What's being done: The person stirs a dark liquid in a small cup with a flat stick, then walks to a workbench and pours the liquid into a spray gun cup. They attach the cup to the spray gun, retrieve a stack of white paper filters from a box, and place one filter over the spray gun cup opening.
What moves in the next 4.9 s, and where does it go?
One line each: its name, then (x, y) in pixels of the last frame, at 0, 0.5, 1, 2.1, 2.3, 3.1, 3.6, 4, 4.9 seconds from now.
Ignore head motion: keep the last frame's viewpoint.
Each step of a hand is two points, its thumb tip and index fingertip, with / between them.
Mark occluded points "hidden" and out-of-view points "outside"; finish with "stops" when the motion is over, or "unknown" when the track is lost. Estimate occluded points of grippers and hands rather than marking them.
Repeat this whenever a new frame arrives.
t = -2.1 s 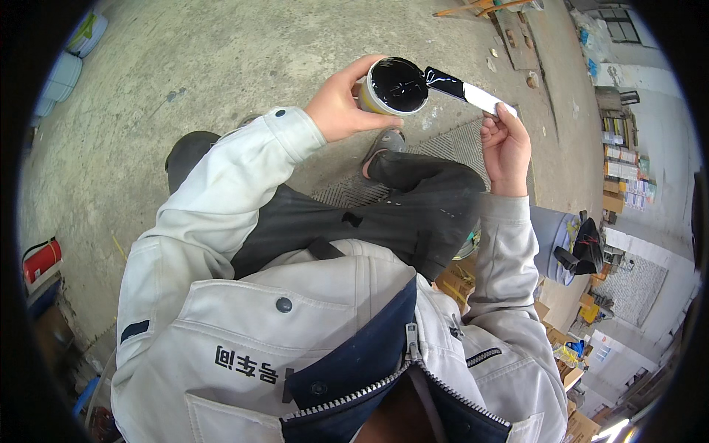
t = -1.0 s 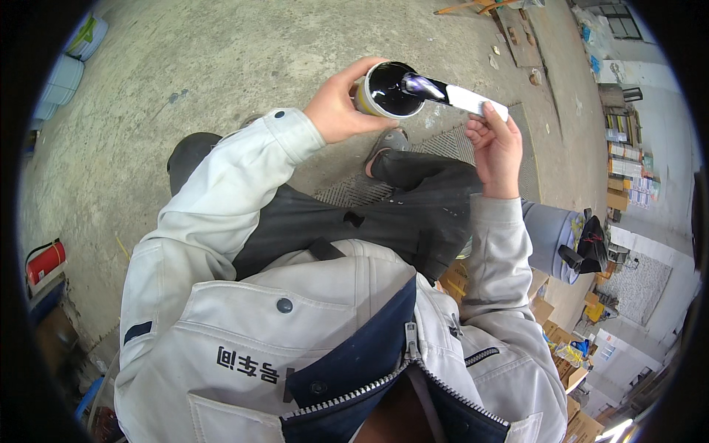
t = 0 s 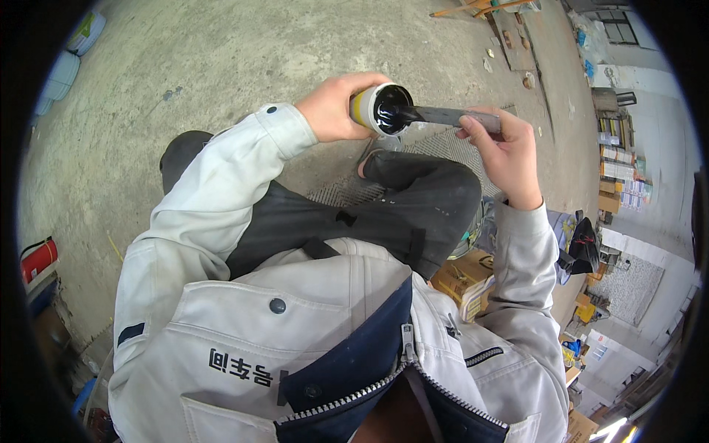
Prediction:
small paper cup of black paint: (382, 109) (390, 118) (390, 122) (391, 108) (389, 100) (386, 98) (386, 100) (386, 95) (382, 102)
flat metal stirring stick: (446, 116) (421, 127) (432, 119) (433, 113) (454, 107) (432, 105) (446, 105) (443, 101) (457, 111)
left hand: (377, 133)/(396, 90) (383, 148)/(404, 106) (384, 154)/(404, 107) (388, 141)/(397, 85) (388, 136)/(392, 76) (385, 134)/(389, 76) (386, 136)/(391, 76) (387, 132)/(389, 74) (380, 135)/(390, 82)
right hand: (463, 122)/(461, 116) (432, 132)/(432, 121) (440, 118)/(440, 114) (469, 113)/(459, 107) (488, 114)/(479, 110) (473, 113)/(460, 110) (477, 117)/(469, 113) (470, 115)/(463, 112) (485, 119)/(479, 118)

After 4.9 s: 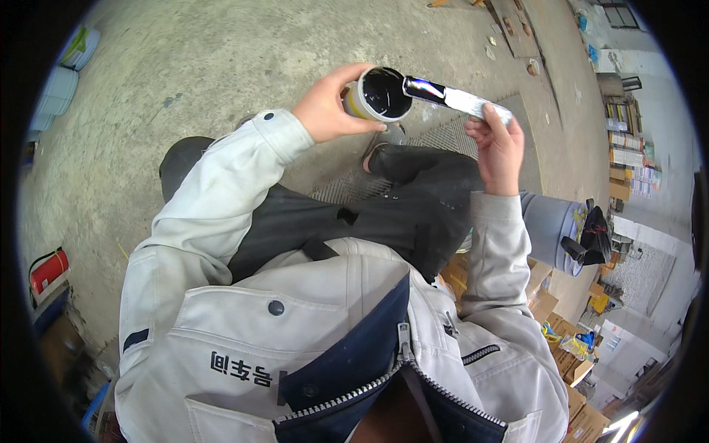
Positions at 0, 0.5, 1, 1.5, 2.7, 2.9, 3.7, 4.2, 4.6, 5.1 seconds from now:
small paper cup of black paint: (378, 94) (378, 114) (383, 124) (382, 130) (374, 130) (375, 129) (379, 132) (366, 95) (248, 46) (261, 31)
flat metal stirring stick: (458, 100) (441, 122) (408, 132) (417, 125) (406, 133) (406, 130) (410, 120) (393, 68) (239, 19) (248, 19)
left hand: (378, 129)/(385, 73) (366, 138)/(388, 100) (374, 152)/(396, 111) (375, 157)/(395, 116) (369, 151)/(390, 116) (369, 150)/(389, 115) (370, 157)/(393, 119) (370, 123)/(366, 69) (277, 54)/(243, 35) (286, 33)/(243, 20)
right hand: (487, 106)/(480, 105) (453, 130)/(453, 124) (425, 132)/(429, 129) (431, 124)/(435, 121) (420, 126)/(420, 118) (423, 124)/(423, 120) (421, 128)/(424, 123) (462, 132)/(458, 119) (434, 190)/(425, 168) (423, 175)/(415, 165)

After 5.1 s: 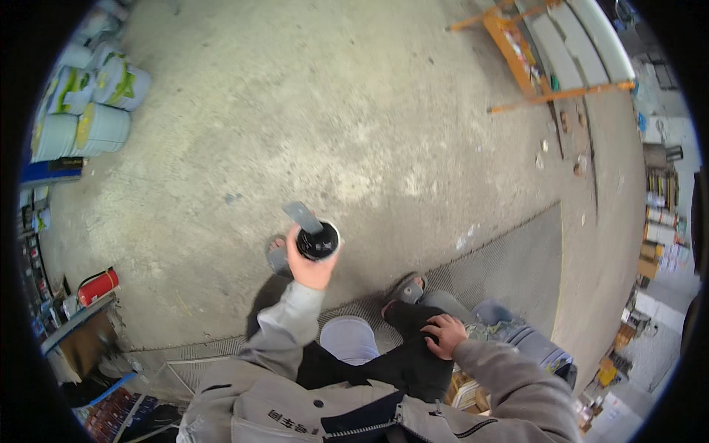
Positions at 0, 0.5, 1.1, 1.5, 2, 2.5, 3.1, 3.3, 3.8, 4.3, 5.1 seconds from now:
small paper cup of black paint: (318, 240) (86, 373) hidden hidden hidden hidden hidden hidden hidden hidden hidden
flat metal stirring stick: (305, 219) (57, 355) hidden hidden hidden hidden hidden hidden hidden hidden hidden
left hand: (339, 245)/(301, 219) (134, 349)/(112, 329) (54, 326)/(54, 339) (53, 315)/(58, 334) unknown
right hand: (427, 340)/(426, 329) (385, 291)/(395, 281) (246, 85)/(253, 83) (112, 103)/(118, 104) (84, 118)/(87, 118) (55, 179)/(55, 178) unknown

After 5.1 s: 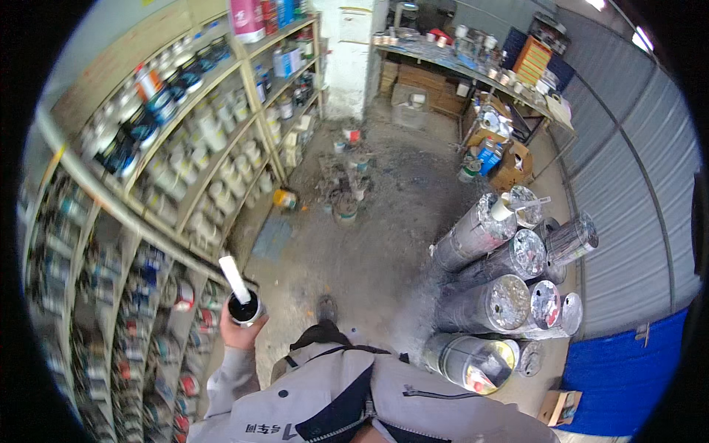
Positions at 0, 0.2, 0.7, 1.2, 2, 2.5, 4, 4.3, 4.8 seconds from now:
small paper cup of black paint: (245, 308) (288, 195) (396, 100) (404, 73) (404, 45) (416, 40) stops
flat metal stirring stick: (236, 282) (291, 168) (401, 86) (407, 64) (403, 39) (412, 34) stops
blue spray gun with gray cup: hidden hidden (474, 46) (474, 46) (474, 46) (474, 46) (491, 67) (490, 67) (484, 66)
round gray spray gun cup lid: hidden hidden hidden (478, 33) (478, 33) (478, 33) (505, 57) (503, 56) (498, 56)
left hand: (267, 320)/(242, 296) (304, 215)/(289, 192) (400, 121)/(393, 109) (407, 89)/(400, 81) (408, 52)/(394, 47) (444, 57)/(441, 55) (478, 69)/(482, 71) stops
right hand: (394, 351)/(395, 354) (418, 328)/(417, 335) (439, 259)/(435, 267) (462, 182)/(460, 188) (490, 149)/(489, 153) (491, 138)/(490, 141) (481, 160)/(479, 163) (488, 152)/(486, 152) (486, 23)/(486, 24)

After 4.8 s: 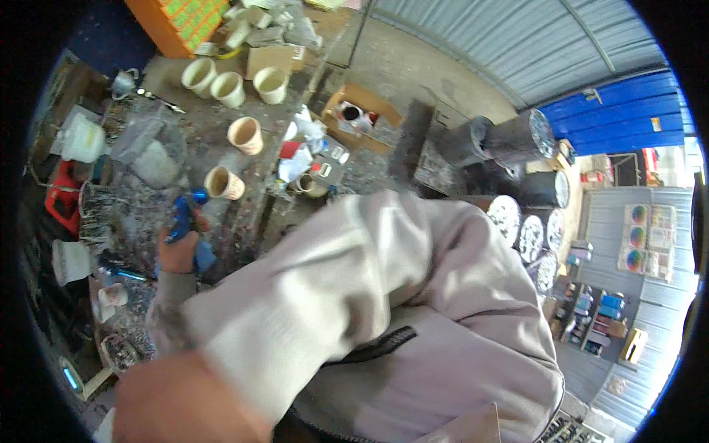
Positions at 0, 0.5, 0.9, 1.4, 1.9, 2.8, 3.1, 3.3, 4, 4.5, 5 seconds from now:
blue spray gun with gray cup: (174, 189) (178, 195) (182, 188) (197, 186) (205, 181) (205, 197) (209, 207) (201, 207) (177, 218) (176, 214) (167, 214)
round gray spray gun cup lid: (142, 131) (140, 142) (137, 135) (157, 129) (171, 121) (136, 179) (132, 196) (194, 87) (212, 151) (200, 171) (208, 170)
left hand: (195, 234)/(197, 215) (201, 237)/(199, 219) (204, 236)/(204, 214) (215, 227)/(197, 209) (222, 223)/(208, 208) (221, 235)/(209, 224) (218, 249)/(205, 229) (210, 250)/(195, 234) (184, 259)/(167, 244) (174, 262)/(159, 244) (162, 259)/(148, 240)
right hand: outside outside outside (270, 309)/(270, 303) (180, 150)/(174, 103) (160, 199)/(120, 202) (176, 196)/(126, 195) (226, 54)/(181, 57) (230, 120)/(223, 123) (198, 159)/(210, 154) (208, 161)/(217, 153)

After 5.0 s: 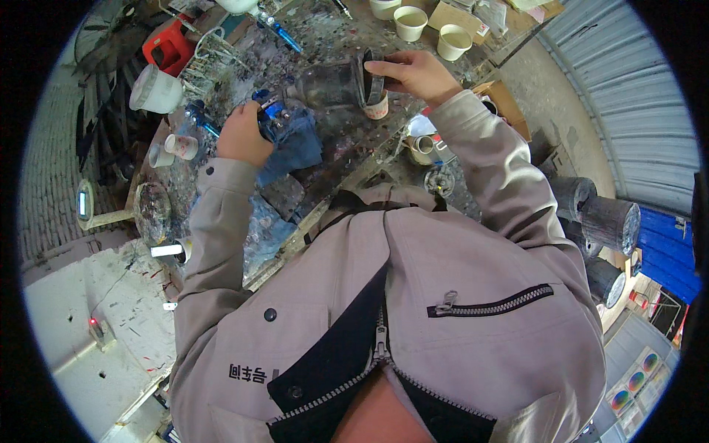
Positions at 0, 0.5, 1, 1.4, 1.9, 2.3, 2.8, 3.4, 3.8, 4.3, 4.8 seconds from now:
blue spray gun with gray cup: (292, 96) (294, 79) (307, 68) (240, 109) (229, 176) (239, 185) (245, 184) (213, 189) (201, 193) (210, 182) (233, 171)
round gray spray gun cup lid: (373, 76) (382, 79) (384, 79) (296, 96) (249, 138) (256, 131) (278, 100) (241, 122) (207, 146) (154, 193) (154, 193)
silver spray gun air cap: hidden hidden hidden hidden hidden (268, 135) (268, 135) (264, 128) (212, 165) (183, 212) (197, 214)
left hand: (262, 134)/(258, 109) (252, 115)/(253, 89) (255, 93)/(260, 70) (201, 150)/(197, 127) (218, 219)/(204, 205) (233, 228)/(220, 216) (241, 229)/(228, 214) (237, 227)/(231, 220) (216, 210)/(230, 204) (216, 203)/(243, 195) (239, 198)/(263, 191)
right hand: (371, 70)/(377, 70) (377, 69)/(383, 74) (380, 74)/(390, 78) (307, 93)/(320, 84) (266, 132)/(275, 120) (285, 125)/(285, 111) (311, 101)/(301, 84) (283, 132)/(292, 115) (265, 159)/(253, 135) (262, 187)/(231, 164) (277, 192)/(246, 163)

